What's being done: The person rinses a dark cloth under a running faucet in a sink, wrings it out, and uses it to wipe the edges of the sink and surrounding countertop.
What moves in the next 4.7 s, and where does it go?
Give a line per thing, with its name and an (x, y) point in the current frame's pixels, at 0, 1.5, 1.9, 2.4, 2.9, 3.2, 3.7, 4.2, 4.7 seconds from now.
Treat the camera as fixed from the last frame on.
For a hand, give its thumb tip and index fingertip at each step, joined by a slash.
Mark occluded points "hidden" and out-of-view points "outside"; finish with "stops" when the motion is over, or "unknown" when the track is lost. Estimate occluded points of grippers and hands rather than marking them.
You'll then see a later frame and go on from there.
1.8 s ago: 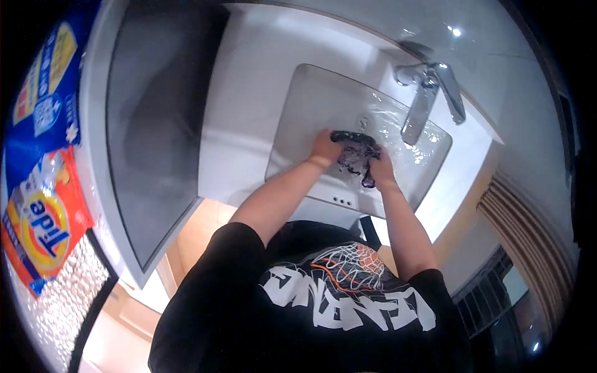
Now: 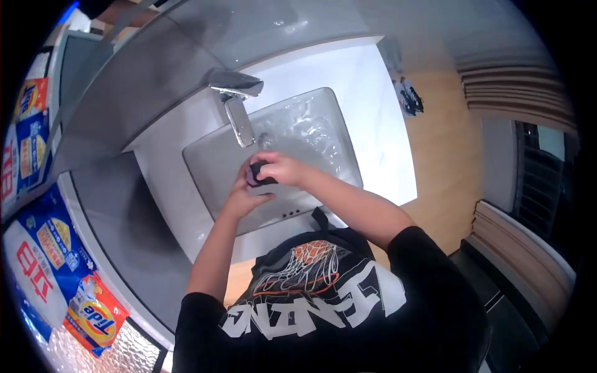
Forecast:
dark grey and purple cloth: (260, 174) (292, 174) (287, 169) (284, 175) (273, 180) (269, 177) (275, 184) (268, 180) (278, 183)
left hand: (267, 190)/(255, 164) (285, 176)/(286, 171) (289, 183)/(286, 183) (281, 186)/(281, 177) (276, 189)/(275, 184) (280, 189)/(274, 189) (273, 197)/(271, 185) (268, 183)/(266, 180) (283, 200)/(276, 185)
right hand: (257, 176)/(249, 167) (295, 184)/(294, 180) (292, 171)/(291, 165) (280, 195)/(280, 191) (283, 182)/(283, 181) (278, 176)/(278, 176) (280, 202)/(276, 178) (278, 186)/(280, 182) (289, 190)/(285, 178)

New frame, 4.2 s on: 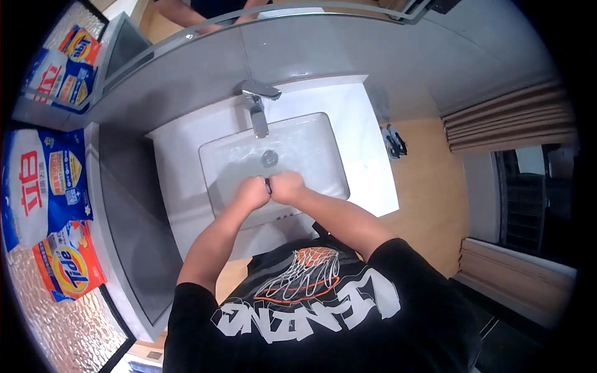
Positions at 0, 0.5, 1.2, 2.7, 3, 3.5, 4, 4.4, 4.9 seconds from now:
dark grey and purple cloth: (269, 186) (279, 184) (291, 190) (331, 96) (282, 109) (216, 121) (237, 113) (187, 131) (270, 114)
left hand: (268, 190)/(266, 188) (281, 199)/(276, 188) (282, 168)/(272, 176) (262, 235)/(260, 242) (246, 237)/(243, 242) (201, 232)/(201, 234) (197, 230)/(199, 232) (202, 232)/(203, 234) (217, 223)/(215, 224)
right hand: (278, 190)/(279, 189) (287, 191)/(285, 180) (313, 185)/(314, 177) (317, 101)/(323, 101) (267, 126)/(272, 121) (205, 135)/(211, 130) (226, 123)/(229, 122) (183, 151)/(182, 139) (269, 132)/(265, 120)

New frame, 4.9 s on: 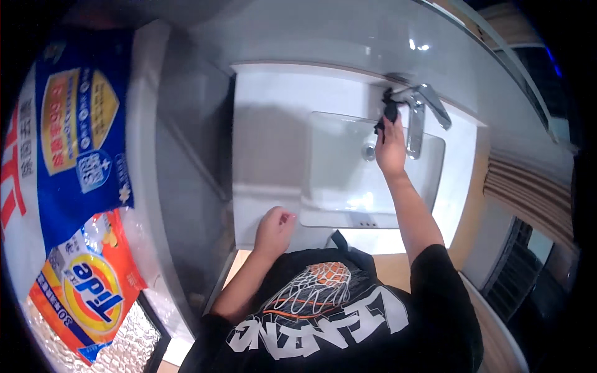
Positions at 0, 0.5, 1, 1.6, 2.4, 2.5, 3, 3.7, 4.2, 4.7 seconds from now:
dark grey and purple cloth: (388, 112) (244, 81) (259, 151) (261, 85) (270, 161) (261, 221) (273, 73) (262, 76) (269, 143) (264, 222)
left hand: (292, 219)/(287, 218) (279, 221)/(272, 219) (263, 209)/(246, 202) (255, 238)/(242, 232) (279, 299)/(270, 299) (277, 290)/(269, 290) (258, 289)/(255, 290) (253, 301)/(250, 304) (259, 292)/(257, 295) (259, 278)/(258, 279)
right hand: (377, 130)/(380, 116) (241, 98)/(237, 88) (271, 185)/(259, 172) (263, 115)/(256, 103) (281, 185)/(275, 175) (280, 234)/(275, 226) (273, 99)/(271, 84) (262, 104)/(260, 88) (285, 158)/(280, 146) (274, 237)/(263, 228)

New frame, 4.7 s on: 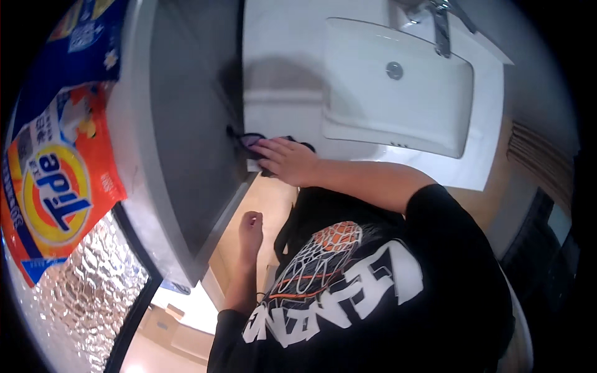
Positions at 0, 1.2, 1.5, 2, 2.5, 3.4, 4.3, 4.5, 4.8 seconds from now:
dark grey and purple cloth: (263, 149) (482, 156) (421, 144) (461, 124) (467, 72) (399, 154) (434, 157) (415, 157) (313, 155)
left hand: (260, 216)/(258, 217) (308, 163)/(280, 143) unknown
right hand: (274, 166)/(262, 156) (468, 170)/(478, 156) (420, 172)/(422, 154) (465, 146)/(466, 127) (464, 96)/(466, 78) (399, 185)/(393, 167) (428, 184)/(428, 162) (418, 186)/(410, 169) (335, 180)/(316, 170)

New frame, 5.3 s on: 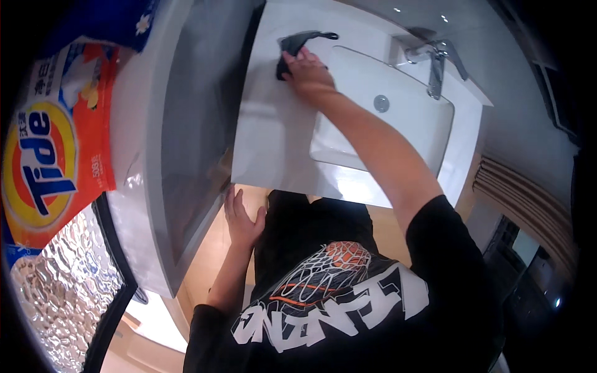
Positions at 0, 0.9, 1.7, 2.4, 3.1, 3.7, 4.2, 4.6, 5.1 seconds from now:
dark grey and purple cloth: (294, 50) (310, 169) (355, 136) (358, 145) (355, 162) (372, 158) (362, 159) (344, 159) (364, 180)
left hand: (261, 209)/(239, 190) (278, 174)/(282, 155) (340, 142)/(347, 117) (359, 126)/(358, 131) (333, 170)/(336, 159) (365, 164)/(372, 150) (358, 156)/(360, 153) (357, 172)/(351, 167) (360, 170)/(369, 167)
right hand: (282, 78)/(284, 60) (329, 178)/(323, 163) (371, 160)/(376, 146) (369, 156)/(372, 151) (354, 166)/(360, 150) (389, 171)/(391, 152) (357, 172)/(352, 164) (364, 164)/(366, 155) (358, 188)/(348, 185)

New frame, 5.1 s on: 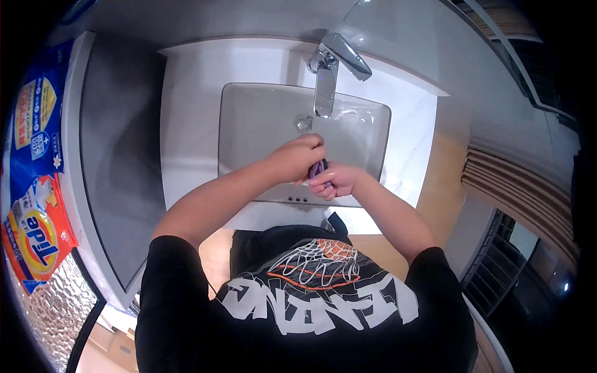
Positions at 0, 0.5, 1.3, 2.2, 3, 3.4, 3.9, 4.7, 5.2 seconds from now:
dark grey and purple cloth: (318, 170) (313, 160) (310, 164) (309, 164) (308, 157) (307, 164) (291, 178) (293, 175) (306, 152)
left hand: (311, 163)/(317, 156) (313, 174)/(309, 173) (300, 171)/(301, 162) (304, 174)/(302, 168) (306, 167)/(303, 165) (307, 179)/(303, 177) (287, 197)/(281, 200) (277, 179)/(284, 170) (300, 155)/(301, 150)
right hand: (314, 179)/(306, 181) (319, 163)/(323, 159) (312, 175)/(314, 171) (312, 175)/(315, 158) (316, 154)/(317, 151) (311, 163)/(311, 148) (314, 145)/(307, 134) (303, 143)/(304, 148) (301, 172)/(297, 156)

